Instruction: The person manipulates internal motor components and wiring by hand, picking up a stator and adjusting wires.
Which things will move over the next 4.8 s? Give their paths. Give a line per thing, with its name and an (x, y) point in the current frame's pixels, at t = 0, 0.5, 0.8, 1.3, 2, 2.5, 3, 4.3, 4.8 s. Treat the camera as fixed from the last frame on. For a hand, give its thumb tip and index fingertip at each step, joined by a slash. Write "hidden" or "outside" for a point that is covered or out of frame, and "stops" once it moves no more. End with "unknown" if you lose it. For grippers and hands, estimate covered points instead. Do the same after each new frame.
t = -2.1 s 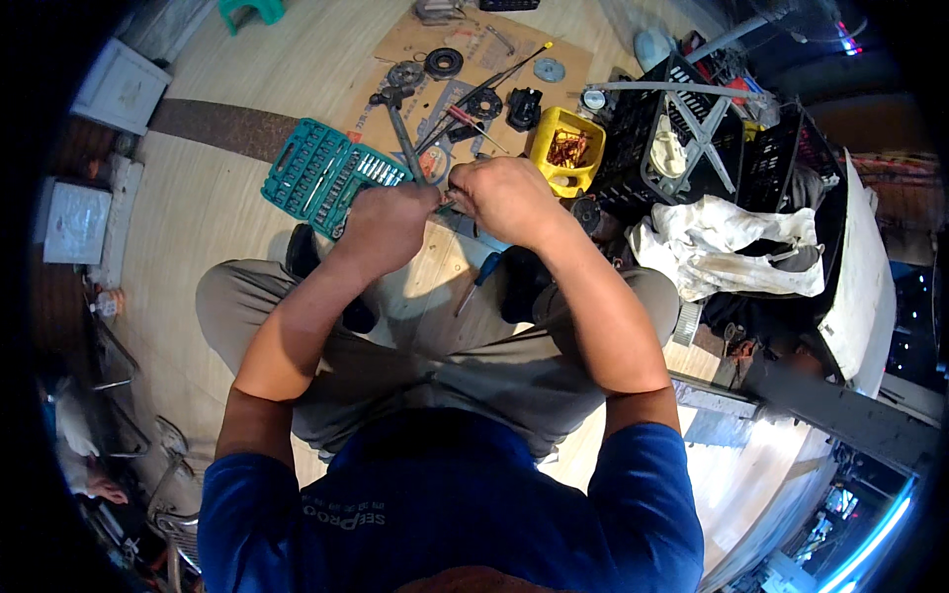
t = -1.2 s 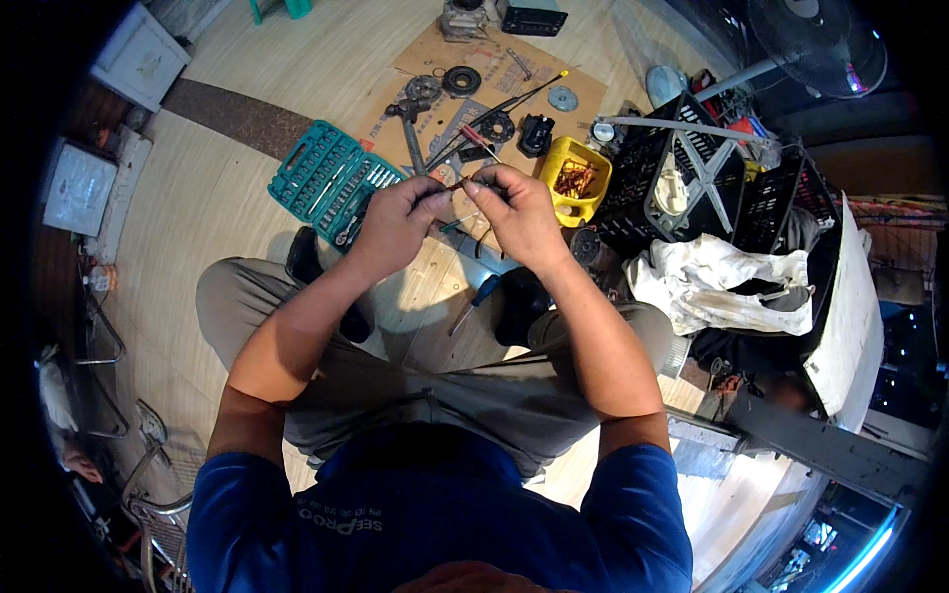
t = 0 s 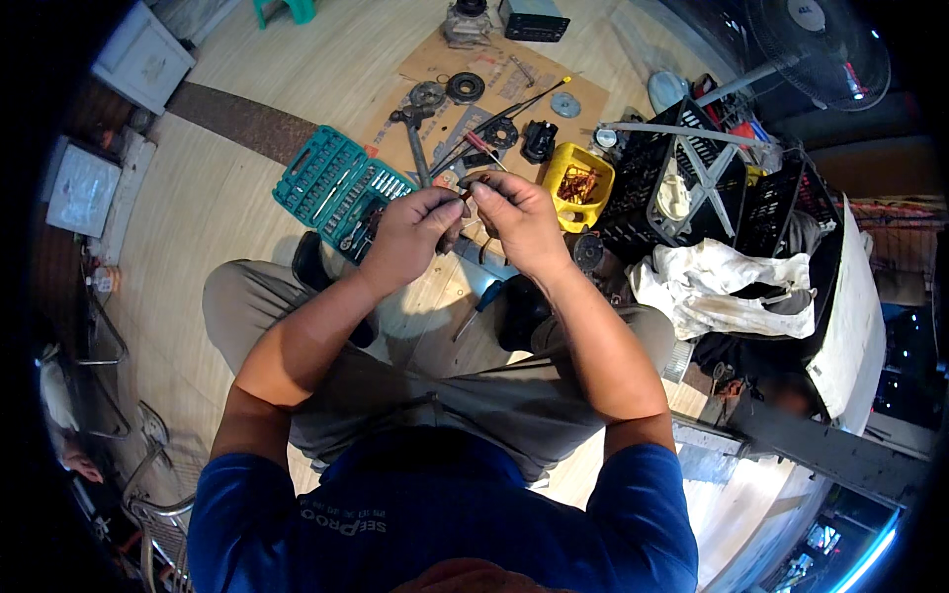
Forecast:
copper wire with black sleeve: (466, 194) (469, 198) (473, 200) (475, 204) (471, 205) (468, 202) (471, 205) (465, 219) (464, 220)
left hand: (456, 205)/(462, 208) (459, 211)/(462, 217) (464, 212)/(470, 220) (468, 219)/(474, 222) (466, 221)/(470, 222) (465, 219)/(467, 221) (468, 217)/(468, 220) (457, 230)/(462, 249) (453, 207)/(445, 221)
right hand: (474, 191)/(469, 189) (472, 194)/(471, 189) (477, 191)/(474, 186) (477, 191)/(474, 189) (475, 201)/(476, 202) (473, 200)/(473, 198) (472, 196)/(474, 196) (471, 212)/(468, 212) (466, 233)/(484, 225)

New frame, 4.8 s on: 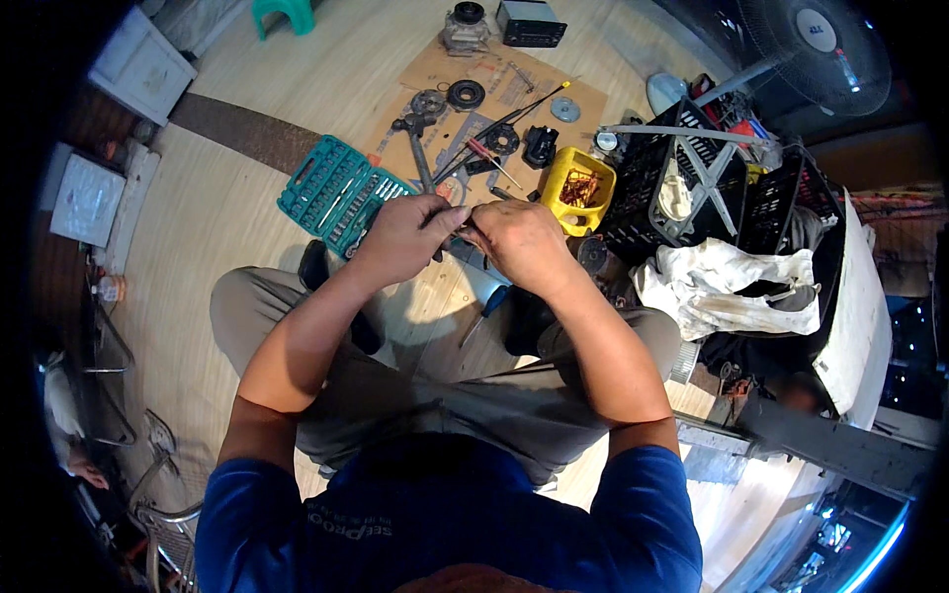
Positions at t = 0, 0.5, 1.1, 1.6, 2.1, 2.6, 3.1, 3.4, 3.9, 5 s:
copper wire with black sleeve: (467, 224) (459, 237) (457, 227) (451, 227) (451, 224) (447, 230) (451, 215) (449, 219) (448, 215) (439, 248)
left hand: (457, 212)/(449, 226) (450, 227)/(446, 225) (451, 215)/(453, 217) (449, 212)/(450, 210) (451, 202)/(453, 199) (438, 202)/(448, 201) (453, 192)/(456, 190) (449, 198)/(453, 197) (446, 191)/(450, 190) (422, 207)/(440, 213)
right hand: (470, 237)/(487, 228) (472, 247)/(481, 242) (462, 237)/(473, 234) (457, 241)/(460, 236) (451, 239)/(456, 242) (452, 247)/(448, 252) (450, 236)/(451, 234) (455, 235)/(452, 235) (451, 228)/(452, 227) (442, 256)/(437, 261)

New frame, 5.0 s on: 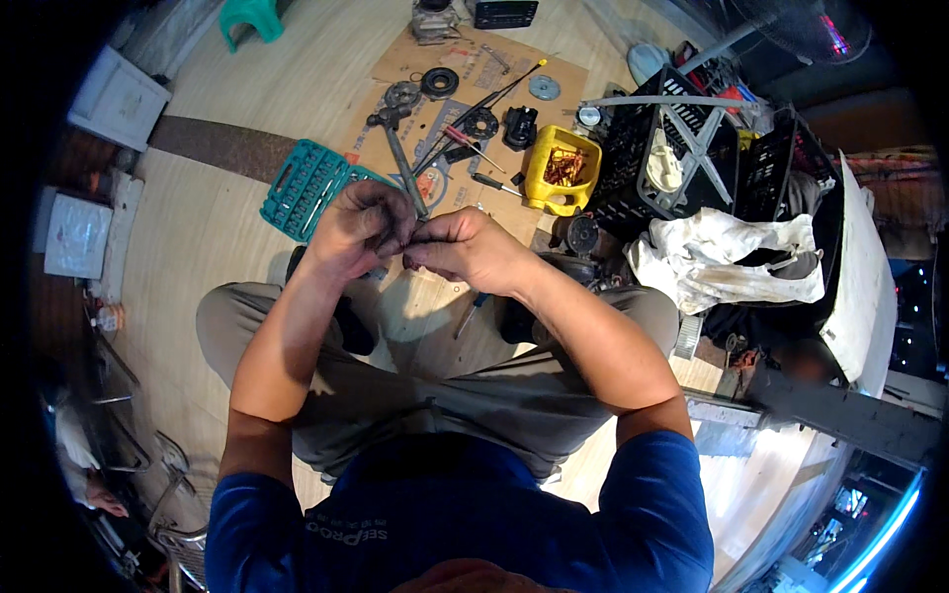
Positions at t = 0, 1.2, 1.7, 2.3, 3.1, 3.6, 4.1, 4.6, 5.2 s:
copper wire with black sleeve: (406, 245) (406, 210) (408, 230) (414, 222) (406, 238) (414, 207) (417, 217) (416, 201) (412, 206)
left hand: (381, 205)/(403, 208) (397, 182)/(406, 186) (398, 189)/(410, 200) (408, 191)/(414, 191) (375, 191)/(400, 205) (403, 176)/(415, 182) (393, 183)/(409, 178) (399, 175)/(416, 166) (388, 174)/(407, 176)
right hand: (411, 252)/(408, 258) (422, 236)/(426, 225) (413, 257)/(408, 253) (418, 245)/(425, 235) (410, 252)/(410, 264) (424, 228)/(428, 232) (436, 217)/(433, 232) (428, 217)/(423, 231) (423, 220)/(426, 238)

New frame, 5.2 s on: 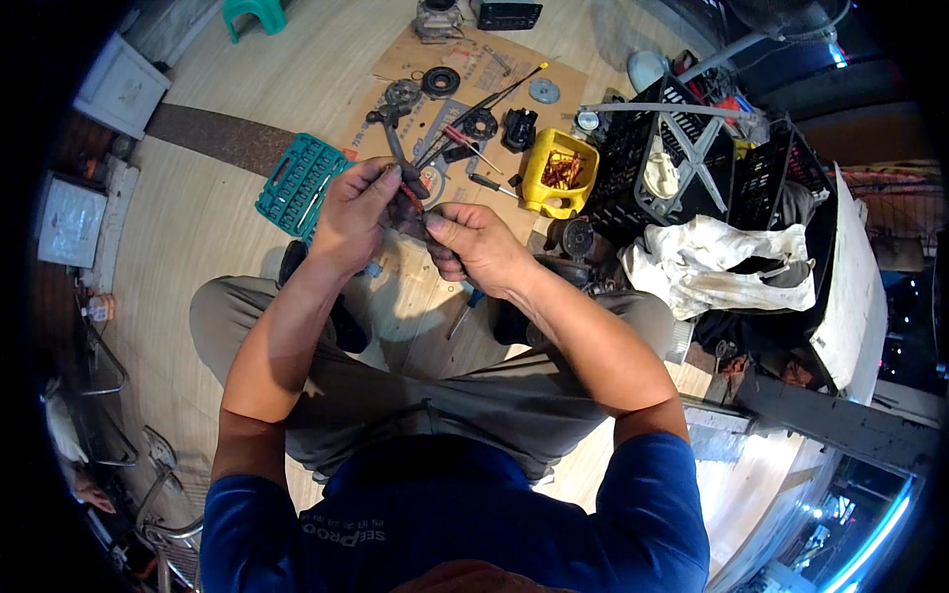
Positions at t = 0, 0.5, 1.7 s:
copper wire with black sleeve: (417, 203) (413, 207) (412, 222)
right hand: (427, 218)/(430, 236) (421, 231)/(413, 248) (422, 238)/(422, 255)

